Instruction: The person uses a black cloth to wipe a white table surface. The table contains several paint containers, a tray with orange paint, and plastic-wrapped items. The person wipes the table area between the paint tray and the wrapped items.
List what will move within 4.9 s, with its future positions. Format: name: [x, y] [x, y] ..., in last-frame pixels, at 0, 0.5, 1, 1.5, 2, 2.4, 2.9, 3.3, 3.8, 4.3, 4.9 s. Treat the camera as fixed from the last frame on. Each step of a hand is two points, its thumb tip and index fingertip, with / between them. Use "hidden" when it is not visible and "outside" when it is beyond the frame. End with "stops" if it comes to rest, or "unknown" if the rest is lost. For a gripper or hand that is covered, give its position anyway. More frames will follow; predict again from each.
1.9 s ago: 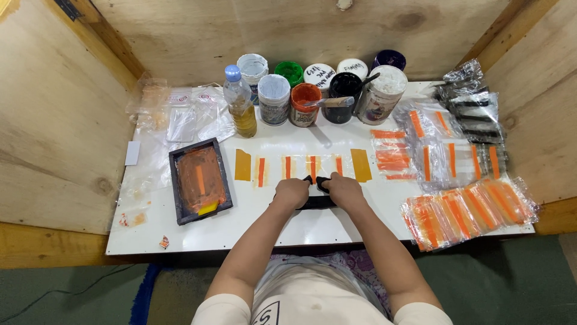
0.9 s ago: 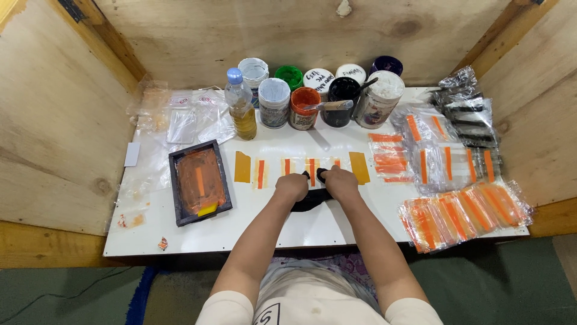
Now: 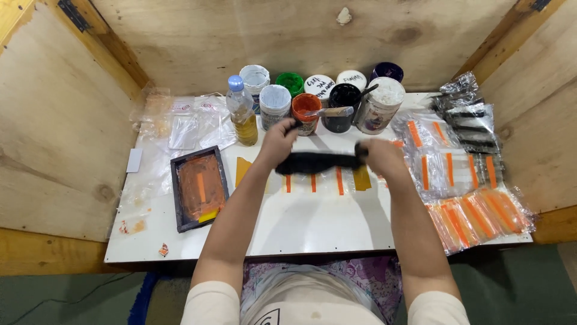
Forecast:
black cloth: [319, 162] [319, 136] [321, 136] [318, 137] [318, 136] [318, 137] [317, 137] stops
left hand: [296, 130]/[301, 125] [291, 143]/[290, 141] [294, 151]/[299, 146] [298, 167]/[302, 165] [298, 167]/[303, 164] [299, 169]/[302, 170] [298, 172]/[305, 164] [297, 173]/[301, 170] stops
right hand: [364, 159]/[359, 155] [347, 144]/[348, 139] [328, 153]/[326, 145] [323, 166]/[319, 162] [328, 163]/[315, 159] [324, 172]/[320, 172] [321, 171]/[315, 167] [323, 169]/[318, 167] [322, 175]/[316, 173] [322, 182]/[313, 182] [320, 176]/[315, 183]

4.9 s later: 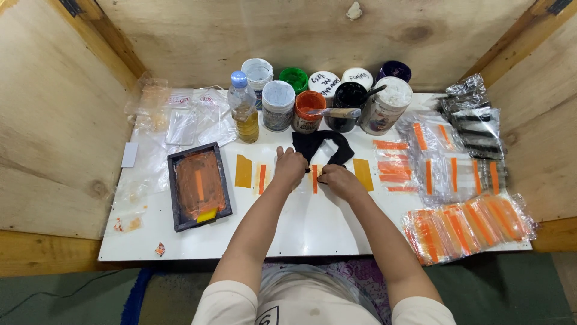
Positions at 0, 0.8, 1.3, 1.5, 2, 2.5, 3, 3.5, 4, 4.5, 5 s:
left hand: [299, 170]/[304, 170] [303, 170]/[306, 170] [303, 169]/[305, 170] [303, 169]/[305, 170] [303, 169]/[305, 170] [303, 170]/[305, 170] [303, 168]/[306, 168] [306, 171]/[309, 168] [305, 168]/[306, 165] [307, 165]/[311, 164] [300, 132]/[302, 127]
right hand: [324, 178]/[319, 184] [326, 165]/[318, 168] [331, 175]/[322, 175] [331, 180]/[320, 181] [326, 178]/[321, 182] [325, 171]/[320, 173] [330, 158]/[321, 161] [331, 158]/[321, 162] [330, 153]/[314, 143] [322, 152]/[309, 151] [321, 152]/[312, 150]

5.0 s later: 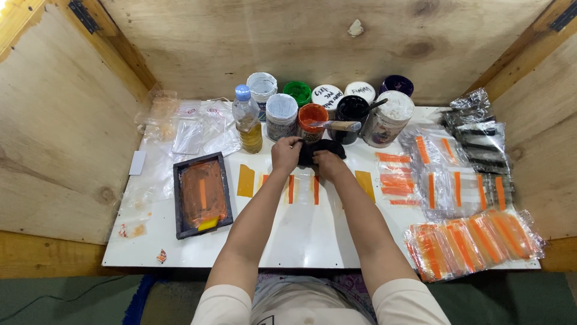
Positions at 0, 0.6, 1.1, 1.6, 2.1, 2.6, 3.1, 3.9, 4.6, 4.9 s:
left hand: [298, 143]/[301, 139] [301, 178]/[304, 174] [300, 184]/[303, 187] [304, 183]/[306, 182] [306, 190]/[305, 192] [309, 191]/[307, 192] [305, 187]/[306, 190] [304, 181]/[302, 185] [305, 178]/[303, 180] [303, 176]/[303, 179]
right hand: [320, 163]/[311, 161] [311, 161]/[297, 153] [306, 156]/[310, 156] [308, 159]/[310, 157] stops

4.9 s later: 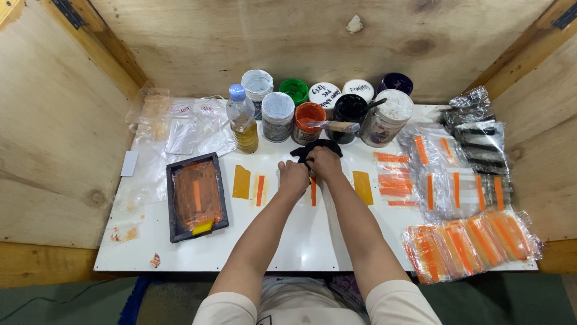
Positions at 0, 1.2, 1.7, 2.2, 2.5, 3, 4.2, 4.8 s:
left hand: [301, 176]/[301, 179] [295, 158]/[299, 157] [270, 153]/[272, 152] [269, 157]/[268, 151] [288, 157]/[289, 148] [306, 158]/[306, 149] [298, 149]/[299, 147] [299, 151]/[299, 149]
right hand: [308, 162]/[307, 159] [314, 159]/[309, 156] [316, 160]/[312, 153] [328, 155]/[329, 150] [323, 151]/[321, 150] [314, 152]/[308, 150] [312, 153]/[310, 150] [321, 149]/[318, 151]

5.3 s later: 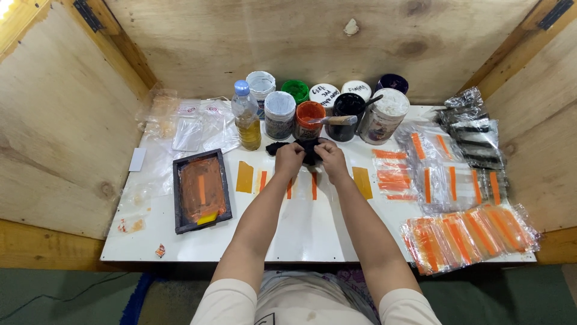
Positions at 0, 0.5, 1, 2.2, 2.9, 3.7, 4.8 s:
left hand: [302, 152]/[304, 150] [303, 157]/[306, 153] [278, 174]/[279, 170] [286, 163]/[286, 158] [292, 153]/[290, 158] [296, 158]/[294, 157] [290, 168]/[295, 162]
right hand: [316, 144]/[314, 148] [313, 147]/[308, 144] [305, 175]/[304, 178] [298, 191]/[299, 190] [298, 193]/[299, 193] [301, 187]/[300, 188] [302, 188]/[299, 187]

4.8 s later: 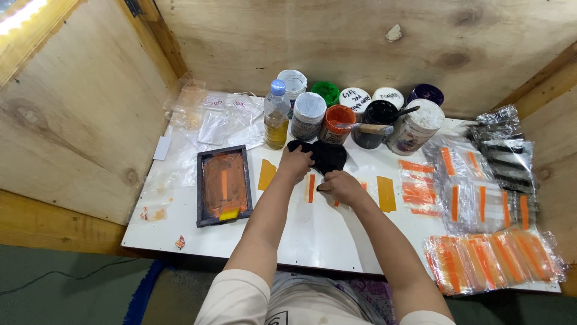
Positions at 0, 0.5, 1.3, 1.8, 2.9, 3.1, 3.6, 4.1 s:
right hand: [321, 191]/[318, 190] [322, 185]/[318, 182] [320, 187]/[314, 189] [321, 191]/[314, 195] [322, 188]/[316, 188] [322, 186]/[315, 187] [321, 183]/[316, 183] [320, 178]/[316, 180]

